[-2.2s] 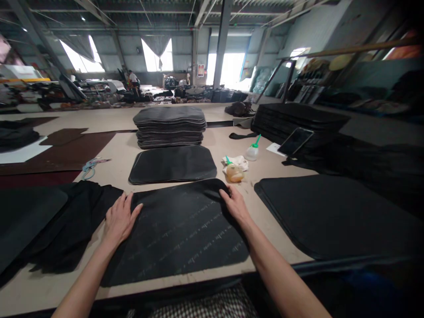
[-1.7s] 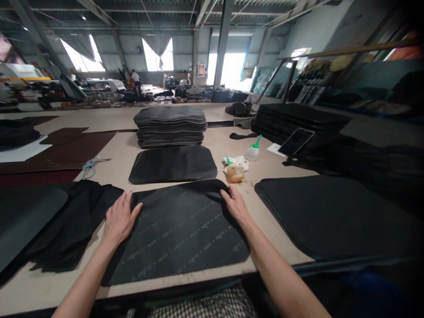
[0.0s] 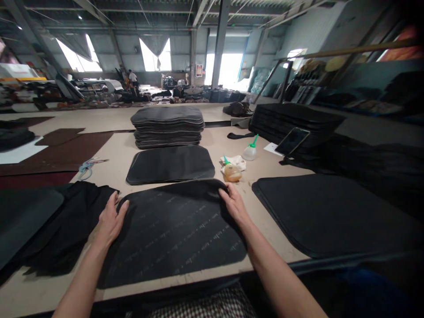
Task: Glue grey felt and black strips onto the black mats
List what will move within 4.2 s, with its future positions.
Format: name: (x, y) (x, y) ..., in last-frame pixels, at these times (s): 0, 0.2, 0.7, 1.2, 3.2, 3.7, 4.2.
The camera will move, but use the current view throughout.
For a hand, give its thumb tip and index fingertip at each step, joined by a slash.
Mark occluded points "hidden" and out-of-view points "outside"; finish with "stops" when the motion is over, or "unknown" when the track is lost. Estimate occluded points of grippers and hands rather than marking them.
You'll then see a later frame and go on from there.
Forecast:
black mat with printed lining: (174, 231) (173, 232) (178, 227) (177, 226) (175, 162) stops
plain black mat: (17, 223) (17, 223) (17, 223) (17, 223) outside outside (183, 247)
left hand: (127, 203)/(117, 192) (123, 202)/(114, 193) (127, 201)/(120, 191) (122, 202)/(112, 193) (27, 222)/(31, 219) outside (104, 218)/(105, 217)

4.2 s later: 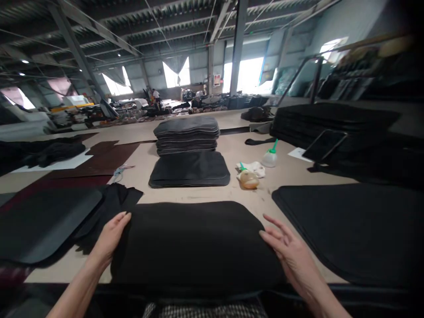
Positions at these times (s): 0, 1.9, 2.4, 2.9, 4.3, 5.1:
plain black mat: (195, 247) (184, 238) stops
amber glue bottle with green nozzle: (248, 179) hidden (183, 203) (160, 223) (180, 196) (265, 205)

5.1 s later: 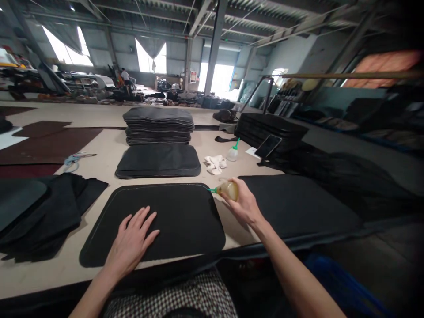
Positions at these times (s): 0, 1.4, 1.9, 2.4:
amber glue bottle with green nozzle: (227, 190) (156, 247) (105, 240) (135, 182)
left hand: (156, 233)/(157, 214) (78, 230)/(91, 210) (10, 260)/(36, 232) (22, 257)/(44, 233)
right hand: (225, 195)/(227, 181) (154, 254)/(159, 230) (98, 251)/(105, 225) (128, 184)/(141, 174)

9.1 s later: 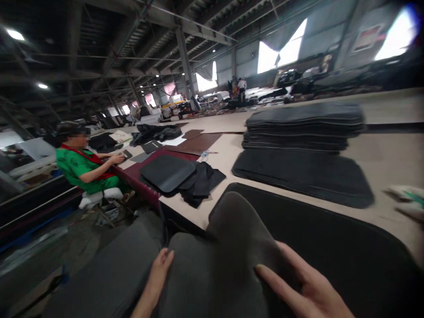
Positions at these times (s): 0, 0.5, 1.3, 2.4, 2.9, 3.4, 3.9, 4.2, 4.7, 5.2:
grey felt sheet: (219, 269) (279, 236) (292, 234) (283, 231) (286, 231) (289, 232) (288, 232) stops
left hand: (176, 250)/(176, 252) (208, 190)/(204, 189) (236, 201)/(230, 185) (232, 200)/(228, 187) (232, 201)/(230, 188) (231, 199)/(228, 188) (230, 199)/(227, 189) (231, 199)/(229, 188) (230, 201)/(232, 189) (228, 204)/(229, 192)

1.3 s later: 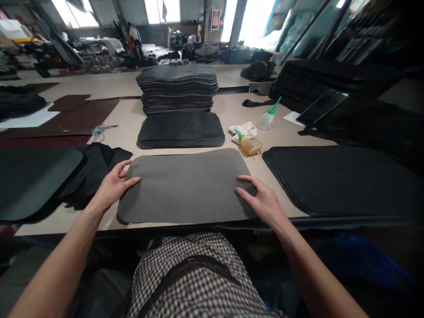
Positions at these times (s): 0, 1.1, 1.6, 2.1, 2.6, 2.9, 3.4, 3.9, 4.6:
left hand: (141, 179)/(133, 164) (139, 179)/(134, 166) (140, 180)/(135, 166) (138, 178)/(134, 167) (138, 178)/(134, 167) (138, 178)/(135, 167) (138, 180)/(137, 166) (136, 185)/(135, 171) (133, 186)/(130, 172)
right hand: (238, 189)/(239, 179) (233, 189)/(234, 180) (231, 192)/(231, 183) (232, 185)/(234, 179) (231, 187)/(233, 181) (230, 191)/(232, 184) (228, 194)/(230, 186) (229, 185)/(230, 179) (229, 186)/(230, 179)

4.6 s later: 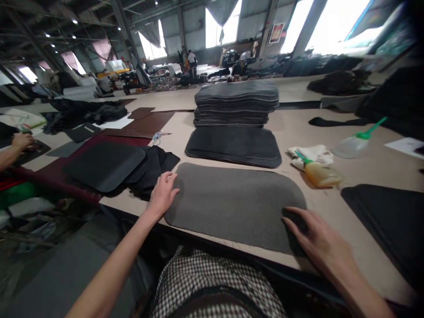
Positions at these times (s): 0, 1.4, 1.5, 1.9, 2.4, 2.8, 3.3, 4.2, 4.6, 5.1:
left hand: (179, 189)/(179, 175) (214, 204)/(215, 186) (214, 204)/(215, 187) (214, 203)/(214, 186) (214, 203)/(215, 187) (214, 204)/(214, 186) (255, 204)/(257, 183) (230, 169)/(230, 169) (227, 164)/(227, 163) (228, 183)/(226, 168)
right hand: (286, 219)/(286, 211) (302, 214)/(299, 210) (307, 213)/(304, 212) (301, 185)/(302, 182) (292, 178)/(290, 174) (284, 181)/(281, 173) (254, 204)/(259, 185) stops

